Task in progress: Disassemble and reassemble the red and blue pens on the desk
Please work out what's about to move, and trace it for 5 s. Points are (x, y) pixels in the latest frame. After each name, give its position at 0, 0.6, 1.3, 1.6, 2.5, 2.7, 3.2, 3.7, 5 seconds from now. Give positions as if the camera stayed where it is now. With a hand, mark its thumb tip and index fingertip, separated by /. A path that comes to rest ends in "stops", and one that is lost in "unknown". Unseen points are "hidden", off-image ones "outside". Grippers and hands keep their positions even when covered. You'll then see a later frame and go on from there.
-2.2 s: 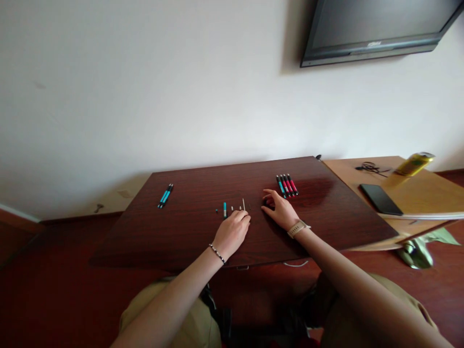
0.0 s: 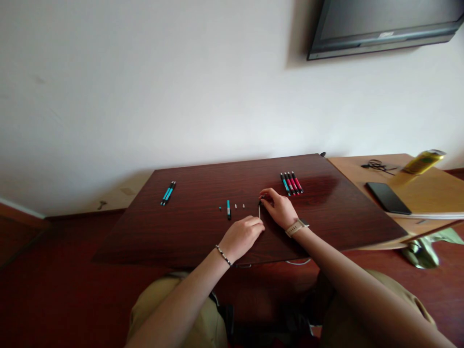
white pen ink refill: (259, 212) (259, 209) (261, 212) (261, 212) (259, 212) (260, 212) (267, 208) (267, 207) hidden
left hand: (263, 231)/(264, 234) (258, 227)/(261, 230) (254, 226)/(259, 231) (255, 227)/(260, 231) (260, 228)/(263, 229) (262, 227)/(266, 227) (274, 226)/(274, 222) (270, 224)/(273, 219) (237, 202)/(238, 204)
right hand: (263, 200)/(260, 195) (265, 202)/(262, 193) (270, 200)/(269, 194) (271, 198)/(271, 193) (260, 212)/(254, 206) (263, 210)/(255, 205) (272, 205)/(260, 204) (272, 204)/(262, 201) (254, 216)/(250, 208)

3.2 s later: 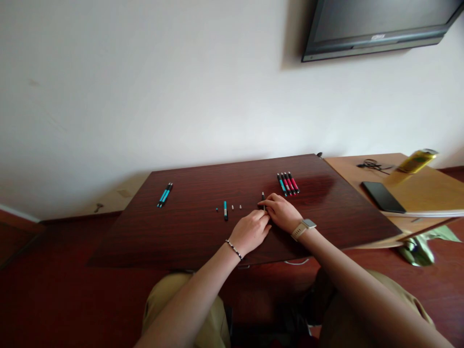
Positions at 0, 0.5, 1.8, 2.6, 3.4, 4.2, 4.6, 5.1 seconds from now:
blue pen barrel: (225, 210) (225, 210) (225, 210) (225, 210) (225, 210) (227, 209) (238, 204) (255, 213)
left hand: (270, 226)/(271, 222) (266, 225)/(269, 220) (234, 203)/(235, 206) (239, 203)/(240, 206) (223, 211)/(222, 202) (230, 219)/(229, 199) (242, 215)/(238, 196) (256, 219)/(251, 200)
right hand: (268, 206)/(257, 204) (269, 205)/(259, 202) (251, 217)/(247, 209) (251, 217)/(247, 209) (251, 217)/(247, 210) (251, 217)/(247, 210) (252, 215)/(246, 203) (254, 212)/(245, 207)

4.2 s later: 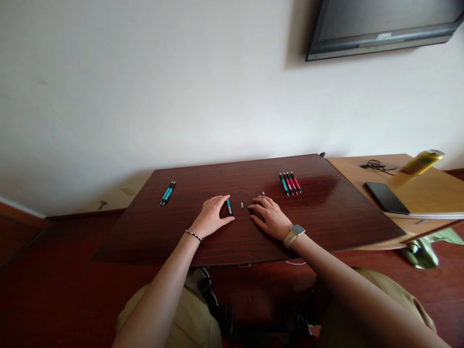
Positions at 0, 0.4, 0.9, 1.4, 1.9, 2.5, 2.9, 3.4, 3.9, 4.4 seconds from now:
blue pen barrel: (229, 207) (240, 203) (257, 211) (251, 192) (244, 194) (241, 201) (246, 210) (264, 214) (283, 200) (281, 203)
left hand: (232, 217)/(231, 197) (244, 213)/(240, 194) (258, 217)/(253, 199) (236, 207)/(238, 200) (235, 207)/(237, 200) (235, 206)/(237, 199) (235, 207)/(238, 200) (237, 207)/(241, 203) (238, 208)/(242, 204) (240, 210)/(244, 206)
right hand: (253, 216)/(249, 208) (253, 214)/(248, 202) (256, 211)/(247, 205) (247, 199)/(246, 187) (242, 200)/(240, 189) (241, 208)/(237, 200) (247, 216)/(242, 207) (265, 221)/(258, 213) (282, 207)/(279, 193) (282, 204)/(275, 199)

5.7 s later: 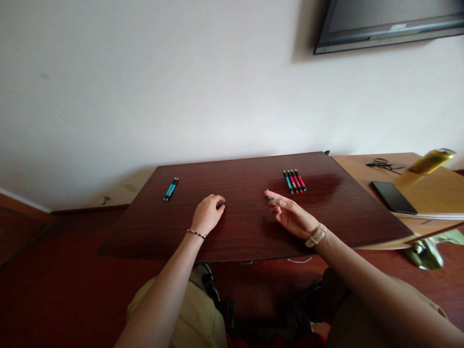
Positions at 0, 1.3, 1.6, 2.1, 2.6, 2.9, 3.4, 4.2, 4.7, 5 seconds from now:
blue pen barrel: (274, 201) (270, 201) (271, 201) (270, 201) (270, 201) (269, 202) (268, 215) (268, 205) (266, 204) (261, 215)
small dark pen end cap: (223, 204) (255, 207) (256, 208) (257, 208) (257, 208) (256, 208) (262, 225) (259, 212) hidden hidden
left hand: (223, 206)/(226, 204) (251, 205)/(250, 204) (253, 207)/(251, 206) (256, 210)/(253, 209) (257, 211)/(254, 211) (257, 211)/(253, 210) (265, 232)/(262, 215) (260, 213)/(260, 210) (261, 220)/(261, 212) (260, 226)/(266, 200)
right hand: (280, 203)/(270, 192) (277, 198)/(277, 199) (278, 198)/(279, 201) (279, 196)/(277, 203) (278, 196)/(276, 204) (277, 196)/(275, 206) (272, 205)/(278, 214) (274, 198)/(273, 203) (273, 193)/(263, 206) (264, 202)/(269, 220)

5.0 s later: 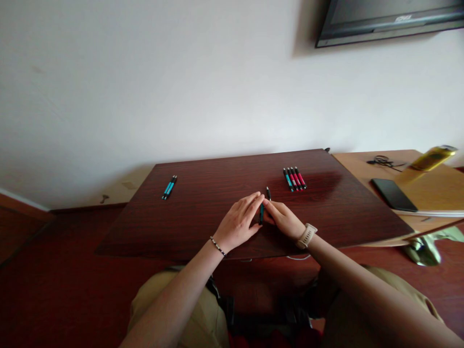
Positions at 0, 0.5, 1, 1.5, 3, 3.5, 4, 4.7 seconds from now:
white pen ink refill: hidden hidden (275, 208) (270, 192) (267, 191) (265, 194) hidden hidden
black pen grip with silver tip: (268, 192) (268, 192) (269, 193) (265, 182) (272, 176) (266, 180) (271, 186) (268, 189)
right hand: (264, 200)/(269, 218) (264, 201)/(263, 205) (270, 201)/(275, 205) (269, 193)/(272, 197) (269, 188)/(269, 196) (266, 194)/(267, 199) (275, 187)/(271, 187) (270, 189)/(267, 192)

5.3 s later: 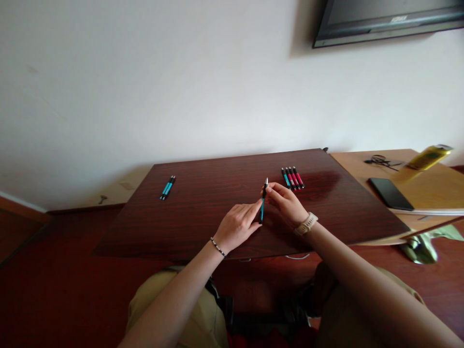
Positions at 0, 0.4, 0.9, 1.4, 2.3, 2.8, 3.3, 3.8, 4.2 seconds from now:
black pen grip with silver tip: (265, 189) (268, 186) (274, 184) (270, 187) (274, 185) stops
blue pen barrel: (262, 211) (263, 207) (258, 198) (253, 196) stops
left hand: (260, 224)/(265, 202) (259, 221)/(255, 219) (250, 210)/(252, 210) (243, 204)/(246, 204) (246, 202)/(246, 204) (244, 200)/(245, 205) (243, 200)/(245, 206) (245, 202)/(243, 202) (245, 201)/(243, 202)
right hand: (267, 189)/(266, 192) (272, 186)/(269, 188) (273, 185)/(272, 182) (270, 189)/(270, 186) (274, 186)/(274, 184) stops

